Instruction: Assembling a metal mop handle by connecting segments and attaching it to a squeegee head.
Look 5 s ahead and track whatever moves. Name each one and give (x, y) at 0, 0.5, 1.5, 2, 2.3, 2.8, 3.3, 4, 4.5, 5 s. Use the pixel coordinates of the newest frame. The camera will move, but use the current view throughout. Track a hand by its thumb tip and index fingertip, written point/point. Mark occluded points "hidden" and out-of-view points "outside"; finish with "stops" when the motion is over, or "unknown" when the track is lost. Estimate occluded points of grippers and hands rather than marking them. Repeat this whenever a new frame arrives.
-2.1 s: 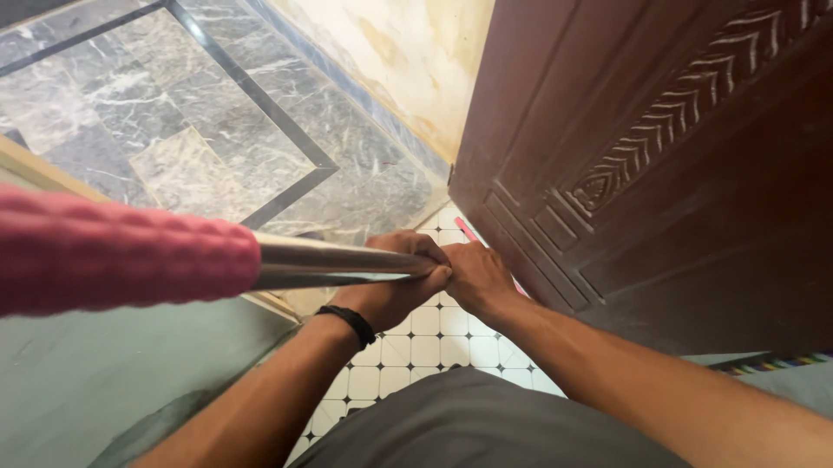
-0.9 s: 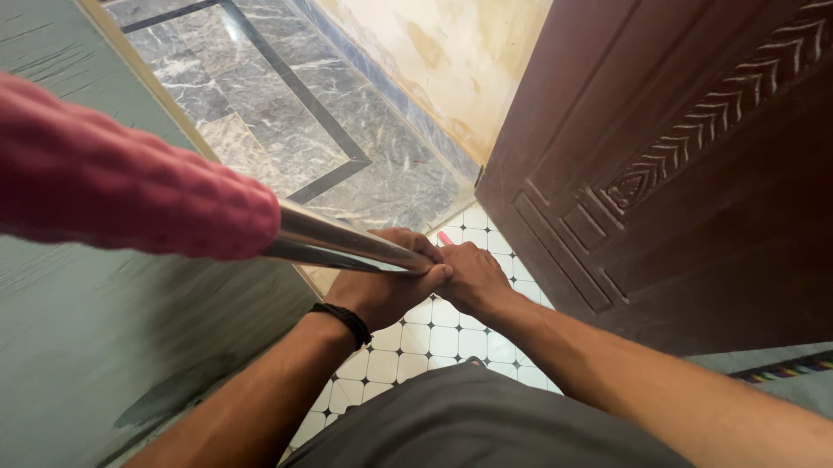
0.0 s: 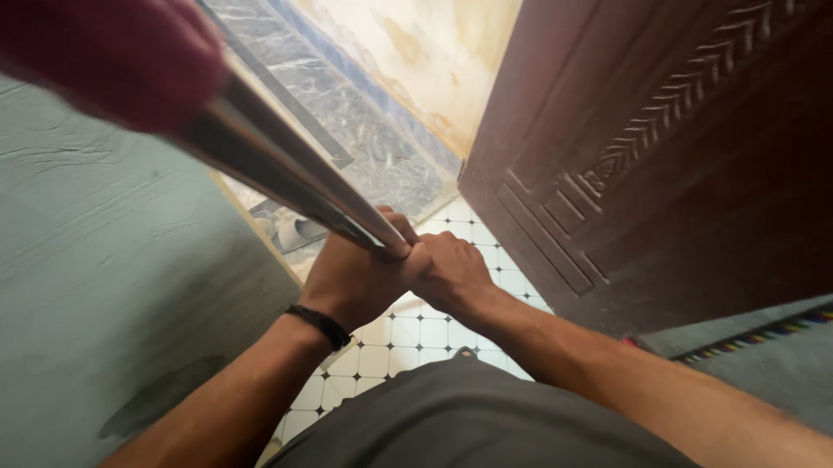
pink floor squeegee with metal handle: (377, 235) (420, 219) (452, 230) (453, 234) (454, 236) (464, 236) (480, 242) (485, 262) (484, 273) (465, 308)
left hand: (419, 250)/(406, 250) (459, 239)/(450, 238) (498, 251)/(479, 249) (507, 258)/(478, 266) (506, 256)/(475, 264) (510, 257)/(473, 276) (525, 266)/(491, 284) (546, 308)/(512, 301) (531, 306)/(505, 295) (514, 331)/(499, 315)
right hand: (406, 267)/(422, 273) (441, 250)/(450, 252) (463, 272)/(471, 263) (454, 280)/(463, 260) (461, 274)/(470, 270) (463, 274)/(473, 276) (465, 284)/(483, 280) (500, 278)/(511, 288) (501, 304)/(512, 301) (488, 316)/(492, 305)

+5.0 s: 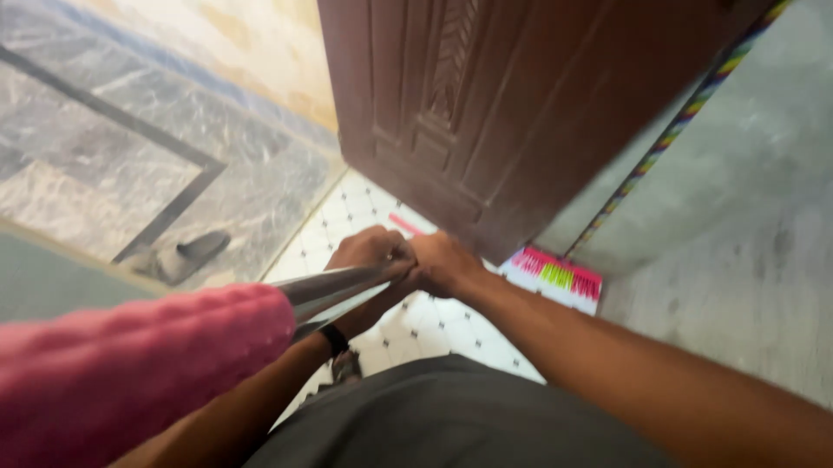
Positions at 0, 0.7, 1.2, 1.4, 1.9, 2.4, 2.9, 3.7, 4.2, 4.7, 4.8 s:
pink floor squeegee with metal handle: (377, 273) (379, 291) (380, 291) (383, 273) (390, 249) (395, 268) (404, 281) (385, 228) (379, 243) (369, 257) (370, 253)
left hand: (420, 277)/(404, 267) (417, 295)/(410, 278) (423, 297)/(417, 277) (425, 278)/(419, 261) (438, 263)/(422, 250) (435, 271)/(425, 258) (445, 284)/(436, 281) (430, 243)/(419, 251) (409, 248)/(399, 245) (409, 255)/(400, 251) (410, 255)/(397, 250)
right hand: (403, 274)/(405, 264) (402, 284)/(406, 277) (407, 293)/(405, 272) (405, 282)/(406, 263) (413, 266)/(416, 262) (417, 279)/(417, 262) (418, 295)/(437, 289) (413, 251)/(416, 249) (414, 259)/(424, 234) (398, 264)/(406, 257) (397, 269)/(412, 268)

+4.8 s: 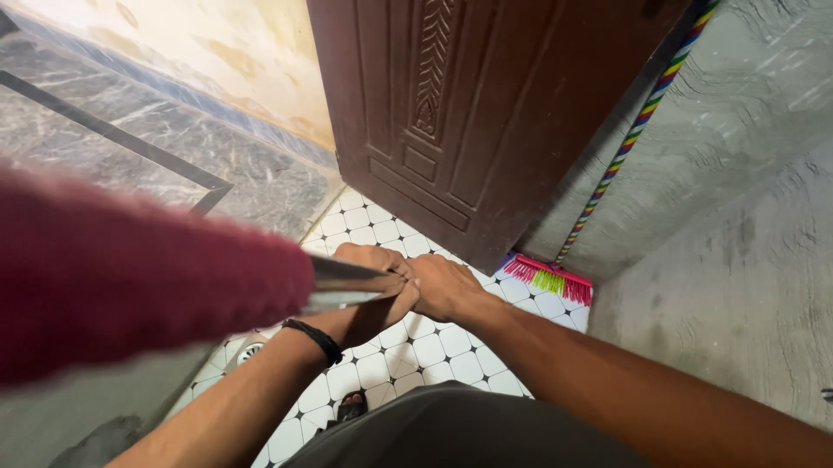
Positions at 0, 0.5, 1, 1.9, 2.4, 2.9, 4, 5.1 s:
pink floor squeegee with metal handle: (375, 282) (379, 265) (464, 259) (644, 466) (598, 455) (652, 438) (680, 426) outside
left hand: (415, 285)/(402, 279) (419, 280)/(397, 286) (449, 298)/(465, 278) (555, 439)/(595, 418) (556, 456)/(567, 403) (618, 418)/(612, 399) (641, 417)/(627, 383) (679, 459)/(680, 444)
right hand: (402, 296)/(416, 294) (396, 302)/(419, 303) (424, 298)/(435, 279) (594, 432)/(592, 427) outside/(624, 462) (745, 466)/(696, 452) (759, 459)/(729, 446) outside

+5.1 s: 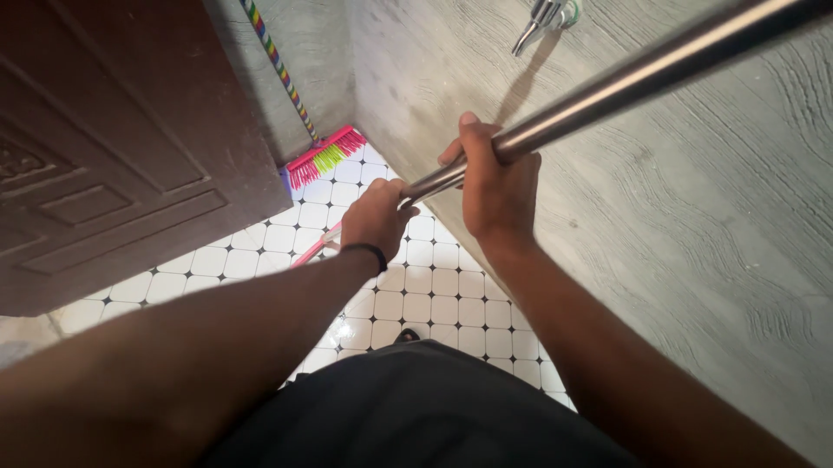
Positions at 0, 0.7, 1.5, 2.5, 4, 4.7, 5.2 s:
pink floor squeegee with metal handle: (436, 183) (413, 194) (468, 163) (497, 170) (530, 184) (464, 183) (489, 198)
left hand: (416, 210)/(408, 198) (395, 205)/(387, 201) (435, 186)/(424, 183) (466, 192)/(456, 181) (492, 207)/(481, 193) (435, 199)/(426, 192) (451, 210)/(446, 205)
right hand: (467, 118)/(448, 162) (438, 170)/(428, 193) (511, 102)/(487, 139) (543, 120)/(525, 151) (586, 149)/(570, 167) (498, 156)/(485, 166) (526, 172)/(514, 183)

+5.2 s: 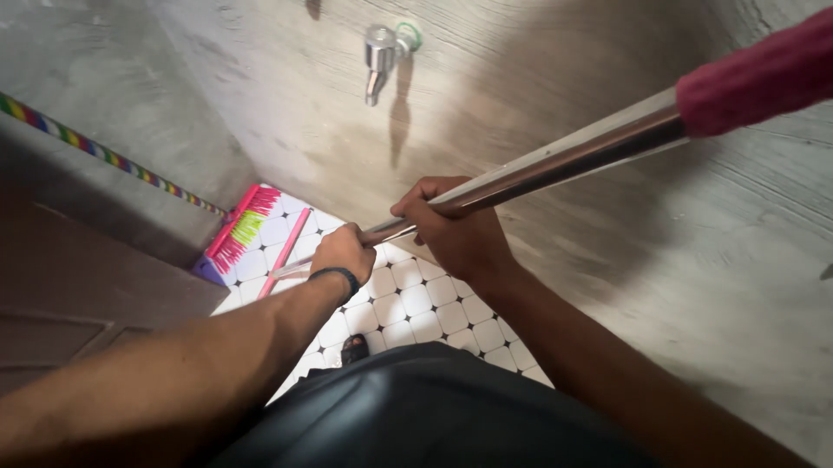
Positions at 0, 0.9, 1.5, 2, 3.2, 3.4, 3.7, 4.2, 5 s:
pink floor squeegee with metal handle: (391, 230) (458, 221) (446, 226) (477, 221) (401, 236) (405, 233) (443, 215) (461, 209) (386, 234)
left hand: (366, 249)/(360, 244) (432, 245)/(421, 241) (418, 249)/(408, 241) (444, 247)/(437, 241) (396, 252)/(368, 245) (401, 247)/(371, 246) (434, 238)/(404, 238) (442, 239)/(413, 242) (374, 246)/(365, 242)
right hand: (402, 204)/(396, 218) (492, 186)/(479, 205) (480, 198)/(468, 210) (516, 181)/(505, 207) (429, 233)/(431, 234) (433, 221)/(430, 223) (471, 189)/(467, 198) (491, 175)/(482, 187) (413, 225)/(414, 230)

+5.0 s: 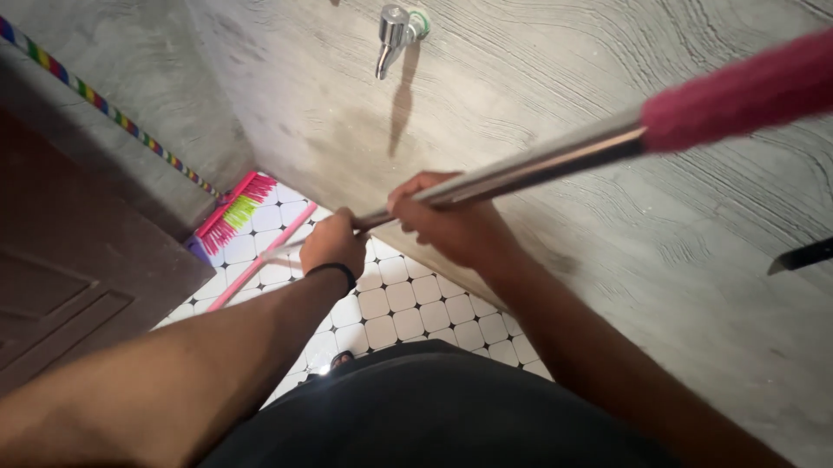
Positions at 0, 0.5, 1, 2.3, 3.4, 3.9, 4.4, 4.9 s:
pink floor squeegee with metal handle: (375, 220) (411, 218) (412, 214) (362, 243) (266, 290) (262, 308) (293, 297) (258, 306)
left hand: (365, 234)/(357, 230) (396, 241)/(386, 235) (387, 242)/(379, 234) (353, 266)/(341, 258) (270, 299)/(257, 291) (274, 318)/(256, 309) (297, 324)/(286, 312) (260, 317)/(251, 310)
right hand: (396, 207)/(397, 213) (428, 191)/(428, 203) (431, 180)/(428, 196) (366, 220)/(385, 230) (253, 286)/(262, 293) (249, 310)/(264, 311) (243, 259)/(286, 288) (216, 293)/(262, 306)

